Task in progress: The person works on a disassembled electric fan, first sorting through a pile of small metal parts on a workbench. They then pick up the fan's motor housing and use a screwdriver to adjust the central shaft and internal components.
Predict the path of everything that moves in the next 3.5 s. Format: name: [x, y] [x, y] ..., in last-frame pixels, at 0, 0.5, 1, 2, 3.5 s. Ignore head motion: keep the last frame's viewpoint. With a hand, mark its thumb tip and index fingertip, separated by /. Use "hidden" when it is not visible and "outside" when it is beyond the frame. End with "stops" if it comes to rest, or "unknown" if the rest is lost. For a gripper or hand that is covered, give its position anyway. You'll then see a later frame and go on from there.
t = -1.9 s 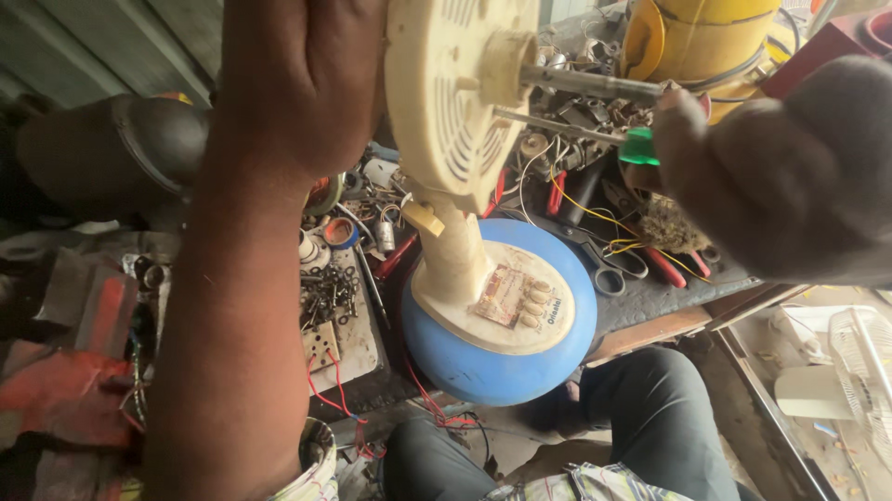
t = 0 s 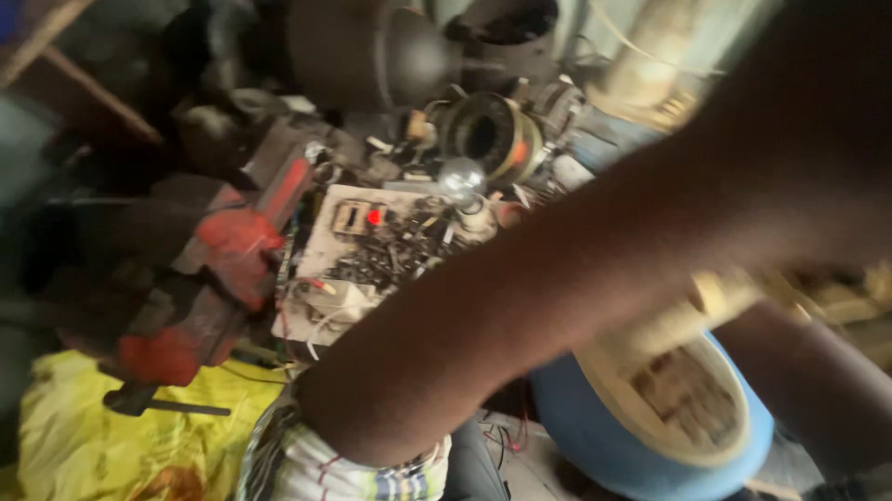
cream table fan with blue base: hidden hidden [676, 330] [631, 333] [631, 333]
right hand: [637, 187]/[650, 179] [690, 174]/[701, 171] outside outside [522, 428]/[527, 415]

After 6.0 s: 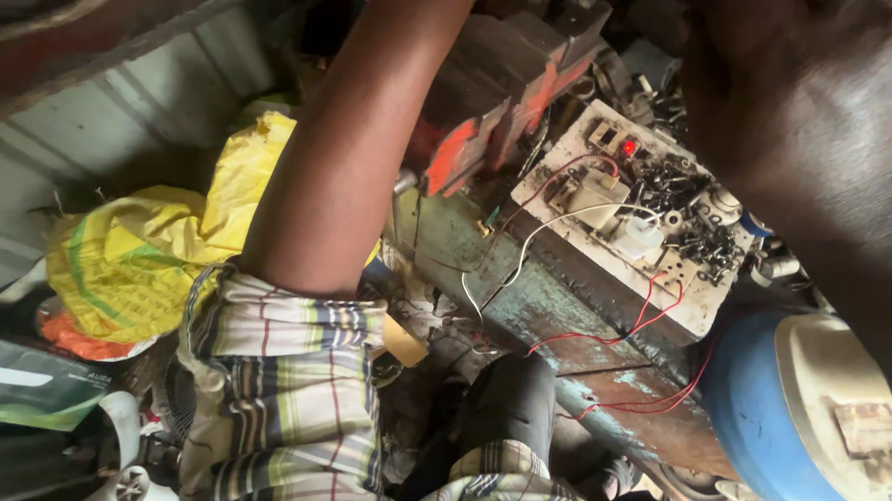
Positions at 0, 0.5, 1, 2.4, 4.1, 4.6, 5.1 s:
cream table fan with blue base: [836, 390] [836, 390] [836, 390] outside hidden outside hidden
red-handled flat screwdriver: hidden hidden [800, 273] outside hidden hidden hidden

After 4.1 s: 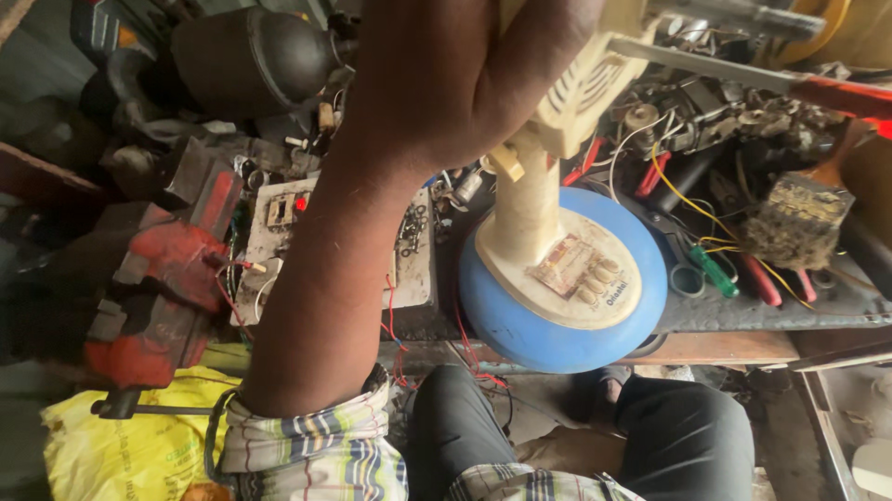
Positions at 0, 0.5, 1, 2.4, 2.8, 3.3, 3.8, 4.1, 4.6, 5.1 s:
cream table fan with blue base: hidden [525, 206] hidden [542, 207] [548, 203] [541, 201] [563, 204] [568, 212] [580, 236] [586, 268]
red-handled flat screwdriver: hidden hidden hidden [742, 210] [700, 210] [774, 214] [684, 233] [665, 234] [648, 222] [659, 218]

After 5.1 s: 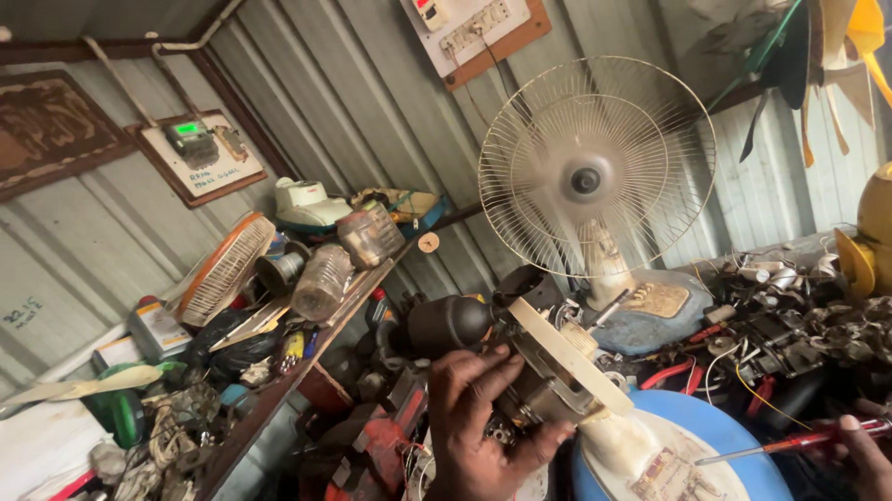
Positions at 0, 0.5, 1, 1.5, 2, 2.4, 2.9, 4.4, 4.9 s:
cream table fan with blue base: [610, 434] [617, 426] [626, 400] [624, 397] [618, 391] [620, 391] [619, 386] [609, 382] [608, 383]
red-handled flat screwdriver: [792, 444] [837, 415] [820, 401] [671, 323] [648, 320] [644, 319] [651, 288] stops
left hand: [568, 421]/[513, 357] [537, 363]/[519, 305] [495, 296]/[526, 270] [505, 258]/[525, 266] [506, 259]/[523, 268] [507, 259]/[524, 271] [509, 259]/[526, 268] stops
right hand: [841, 405]/[858, 399] outside outside [712, 376]/[747, 352] [721, 412]/[714, 385] [721, 410]/[708, 378] [764, 312]/[718, 291] [714, 317]/[714, 294] [694, 322]/[703, 288]

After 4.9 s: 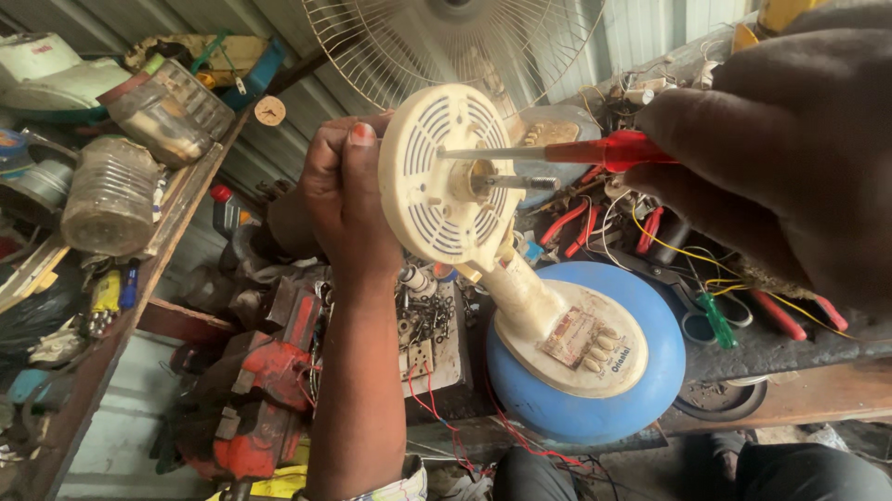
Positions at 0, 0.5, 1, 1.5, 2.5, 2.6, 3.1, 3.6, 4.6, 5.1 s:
cream table fan with blue base: [520, 292] [529, 294] [525, 289] [519, 288] [534, 308] [547, 322] [643, 423] [611, 483] [607, 479] [624, 446]
red-handled flat screwdriver: [574, 152] [580, 159] [569, 158] [573, 158] [735, 284] [708, 320] [621, 343] [583, 397] [611, 447] [585, 417]
left hand: [359, 132]/[388, 132] [359, 129]/[389, 129] [360, 135]/[386, 141] [361, 136]/[389, 144] [447, 221]/[394, 125] [464, 232]/[390, 147] [530, 479]/[368, 441] outside outside outside
right hand: [642, 201]/[654, 143] [695, 197]/[654, 135] [664, 170]/[636, 131] [654, 192]/[658, 148] [765, 316]/[757, 313] [733, 348]/[728, 339] [631, 400]/[626, 355] [585, 474]/[544, 409] outside/[566, 456] outside/[539, 445]

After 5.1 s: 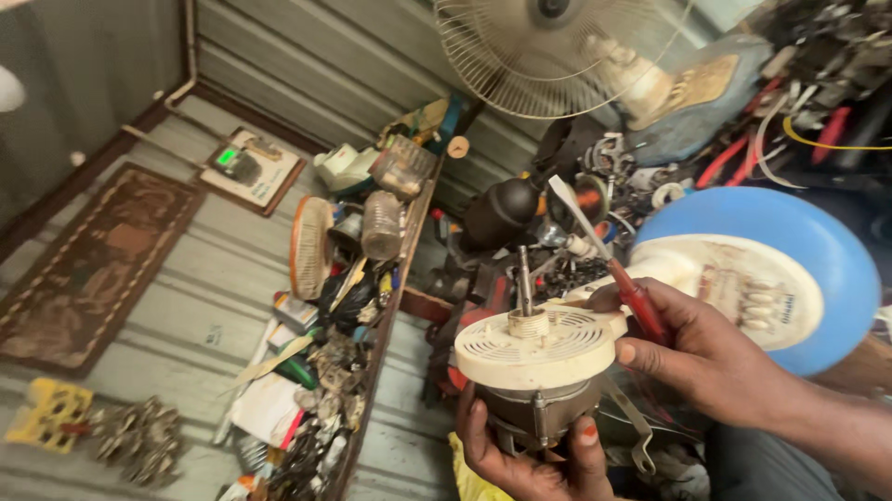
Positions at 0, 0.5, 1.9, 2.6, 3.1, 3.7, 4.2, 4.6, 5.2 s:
cream table fan with blue base: [630, 285] [625, 269] [599, 261] [607, 243] [611, 231] [615, 219] [600, 208] stops
red-handled flat screwdriver: [623, 281] [582, 265] [513, 259] [557, 227] outside [832, 318] [838, 257] outside hidden
left hand: [582, 421]/[470, 400] [535, 396]/[440, 381] [468, 362]/[406, 351] [477, 283]/[420, 271] [517, 194]/[484, 155] [515, 167]/[494, 126] [532, 159]/[484, 120] [542, 151]/[474, 116] [671, 314]/[620, 267]
right hand: [617, 350]/[596, 307] [568, 335]/[561, 297] [505, 328]/[495, 278] [553, 282]/[555, 232] [861, 332]/outside [802, 344]/[823, 304] outside outside outside

